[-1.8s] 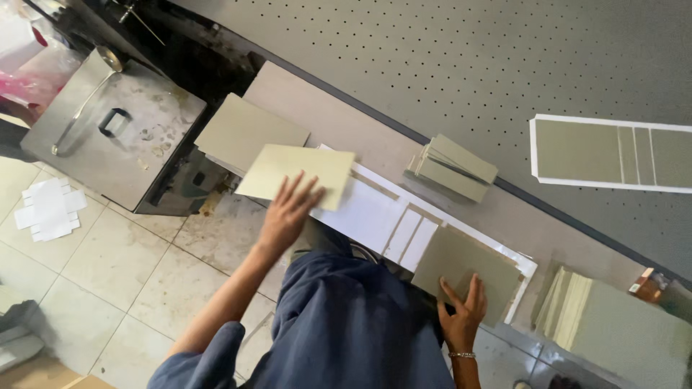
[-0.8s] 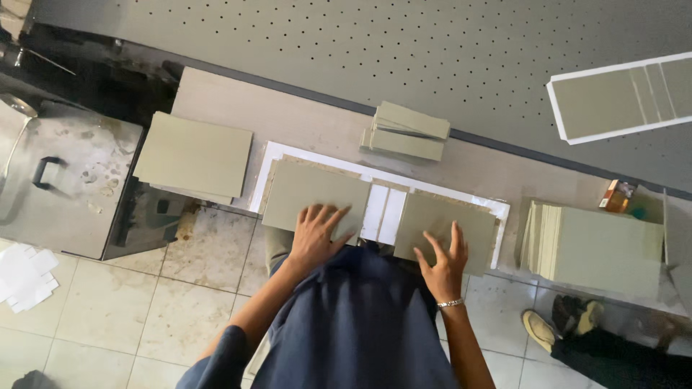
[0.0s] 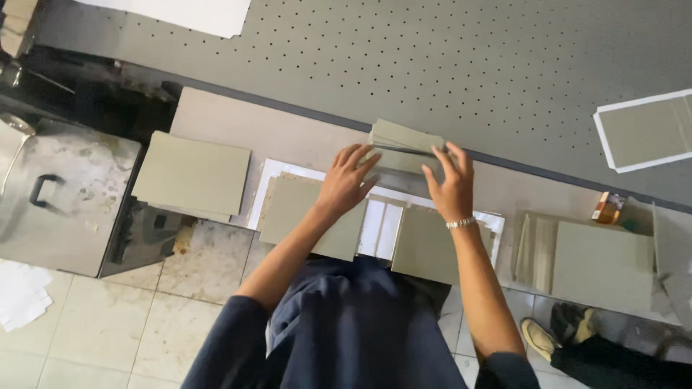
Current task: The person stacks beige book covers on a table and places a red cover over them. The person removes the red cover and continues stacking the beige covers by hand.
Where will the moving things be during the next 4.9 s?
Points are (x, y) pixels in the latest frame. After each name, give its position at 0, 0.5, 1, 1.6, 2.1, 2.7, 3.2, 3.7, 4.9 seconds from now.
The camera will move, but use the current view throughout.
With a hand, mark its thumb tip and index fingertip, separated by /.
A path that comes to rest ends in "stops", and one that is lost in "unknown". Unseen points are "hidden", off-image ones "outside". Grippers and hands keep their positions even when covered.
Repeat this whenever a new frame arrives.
narrow beige spine strip: (398, 161) (405, 159) (356, 224) (374, 226) (374, 226) (370, 229) stops
narrow beige spine strip: (408, 136) (407, 130) (406, 233) (393, 230) (390, 228) (386, 232) stops
red cover sheet with white back: (178, 13) (178, 13) (178, 13) (178, 13) (178, 13) (178, 13) (178, 13) (178, 13) (504, 104)
left hand: (376, 182)/(381, 158) (382, 164)/(393, 147) (354, 245)/(359, 218) (375, 247)/(378, 228) (372, 246)/(377, 229) (371, 244)/(374, 223) (363, 230)/(371, 211) (351, 213)/(350, 183) (364, 214)/(392, 189)
right hand: (424, 167)/(435, 147) (423, 149)/(424, 129) (397, 256)/(410, 234) (381, 252)/(392, 232) (381, 254)/(389, 231) (388, 236)/(395, 223) (412, 229)/(445, 205) (459, 188)/(496, 172) (501, 28)/(509, 27)

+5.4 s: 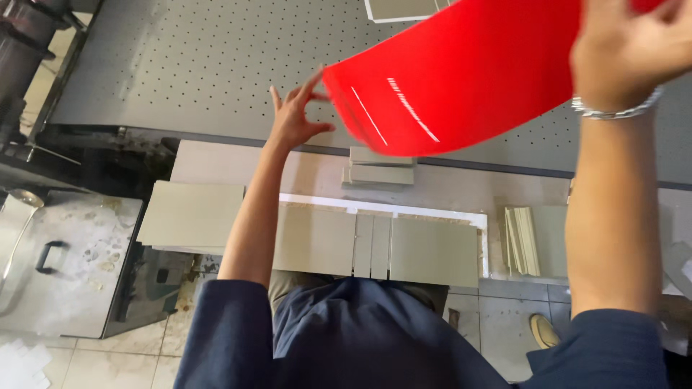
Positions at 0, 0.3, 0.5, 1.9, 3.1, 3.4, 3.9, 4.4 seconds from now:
red cover sheet with white back: (491, 108) (509, 120) (521, 143) (374, 243) (368, 245) stops
left hand: (334, 132)/(321, 70) (357, 153)/(345, 139) (331, 173)/(341, 154) (253, 215)/(259, 204) (254, 222)/(262, 206) (256, 224)/(266, 208) stops

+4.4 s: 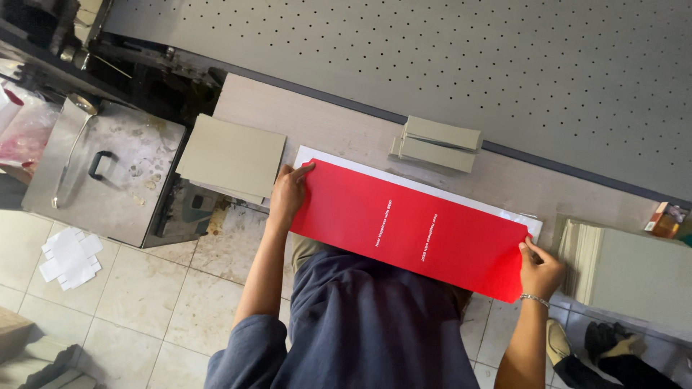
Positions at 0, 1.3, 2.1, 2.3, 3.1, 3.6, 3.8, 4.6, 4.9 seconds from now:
large beige cover board: hidden hidden hidden hidden hidden (527, 69) outside stops
narrow beige spine strip: hidden hidden hidden hidden hidden (628, 84) outside stops
narrow beige spine strip: hidden hidden hidden hidden hidden (649, 90) outside stops
red cover sheet with white back: (408, 229) (412, 227) (412, 227) (412, 227) (445, 195) (630, 88) outside stops
left hand: (300, 178)/(312, 165) (381, 199)/(372, 182) (389, 239)/(393, 209) (390, 256)/(418, 251) (305, 166)/(307, 158) (466, 22)/(425, 9) (438, 119)/(432, 92) (364, 221)/(359, 184) (362, 221)/(359, 185)
right hand: (522, 244)/(528, 239) (499, 225)/(532, 210) (471, 237)/(509, 216) (412, 270)/(418, 235) (566, 243)/(566, 236) outside (574, 181)/(570, 182) (622, 298)/(691, 285) (613, 319)/(653, 283)

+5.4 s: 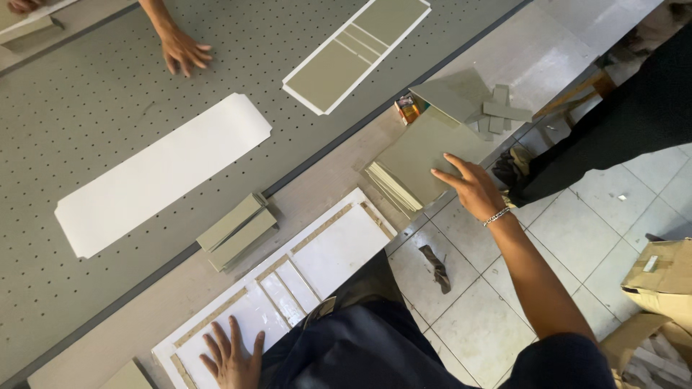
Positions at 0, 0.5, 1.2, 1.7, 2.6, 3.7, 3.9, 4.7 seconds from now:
large beige cover board: (429, 158) (402, 192) (343, 252) (341, 251) (339, 255) stops
large beige cover board: (125, 379) (125, 379) (125, 379) outside (226, 364) (233, 343) stops
narrow beige spine strip: hidden hidden hidden hidden hidden (237, 242) (243, 237) (214, 263)
narrow beige spine strip: hidden hidden hidden hidden hidden (224, 225) (231, 219) (295, 221)
left hand: (263, 336)/(228, 318) (263, 335)/(231, 316) (251, 335)/(222, 320) outside outside/(243, 375) (248, 272)/(231, 249) (234, 258)/(235, 243) (217, 294)/(213, 279)
right hand: (466, 181)/(433, 169) (418, 217)/(389, 222) (357, 278)/(333, 279) (353, 289)/(331, 281) (350, 299)/(334, 282) (257, 225)/(244, 214) (256, 214)/(242, 202) (312, 244)/(320, 230)

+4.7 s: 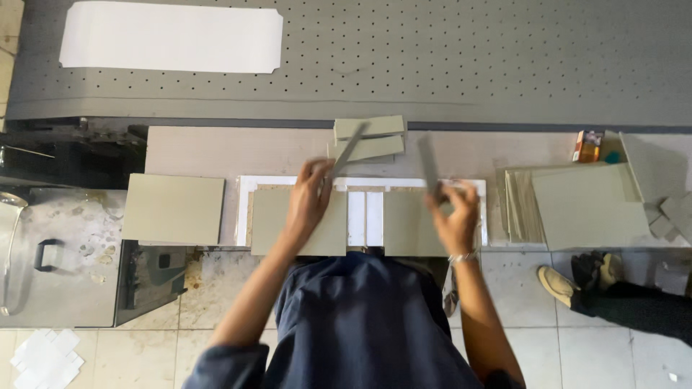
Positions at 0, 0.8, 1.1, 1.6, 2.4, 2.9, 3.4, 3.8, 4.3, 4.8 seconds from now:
narrow beige spine strip: (347, 151) (357, 216) (356, 217) (356, 221) stops
narrow beige spine strip: (429, 169) (375, 217) (374, 218) (373, 222) (374, 227) stops
red cover sheet with white back: (172, 38) (172, 38) (172, 38) (172, 38) (172, 38) (172, 38) (172, 38) (172, 38) (172, 38) (516, 58)
left hand: (328, 177)/(335, 164) (352, 240)/(356, 221) (351, 239)/(354, 220) (357, 236)/(360, 205) (336, 231)/(338, 208) (335, 229)/(335, 207) (339, 232)/(346, 200) (372, 226)/(372, 203) (318, 224)/(314, 202) (346, 194)/(345, 174)
right hand: (426, 198)/(440, 192) (370, 245)/(379, 226) (369, 242)/(377, 228) (368, 226)/(374, 196) (392, 223)/(404, 197) (393, 221)/(402, 196) (392, 221)/(412, 191) (399, 219)/(435, 188) (433, 117)/(457, 92) (439, 91)/(448, 68)

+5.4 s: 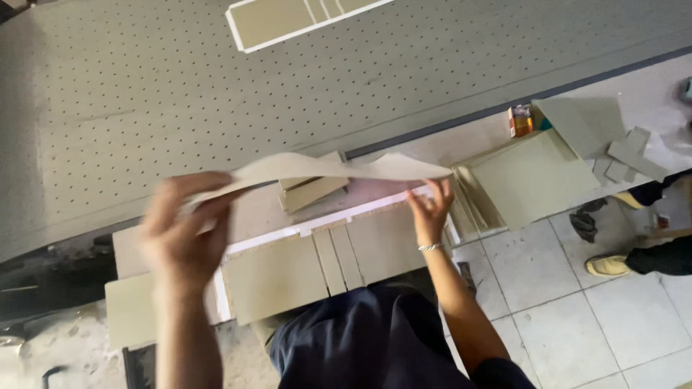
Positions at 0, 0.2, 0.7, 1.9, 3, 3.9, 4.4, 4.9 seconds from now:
red cover sheet with white back: (319, 168) (265, 201) (274, 239) (330, 262) (329, 261) (342, 255) (337, 256) (337, 256)
left hand: (229, 189)/(236, 201) (105, 219)/(113, 234) (91, 331)/(104, 298) (209, 282)/(213, 267) (227, 276)/(227, 261) (308, 243)/(310, 230) (265, 257)/(235, 244) (260, 257)/(242, 242)
right hand: (405, 193)/(424, 180) (411, 190)/(420, 178) (421, 191)/(412, 177) (443, 216)/(434, 201) (441, 208)/(435, 199) (438, 211)/(437, 198) (425, 210)/(425, 193) (357, 225)/(355, 204)

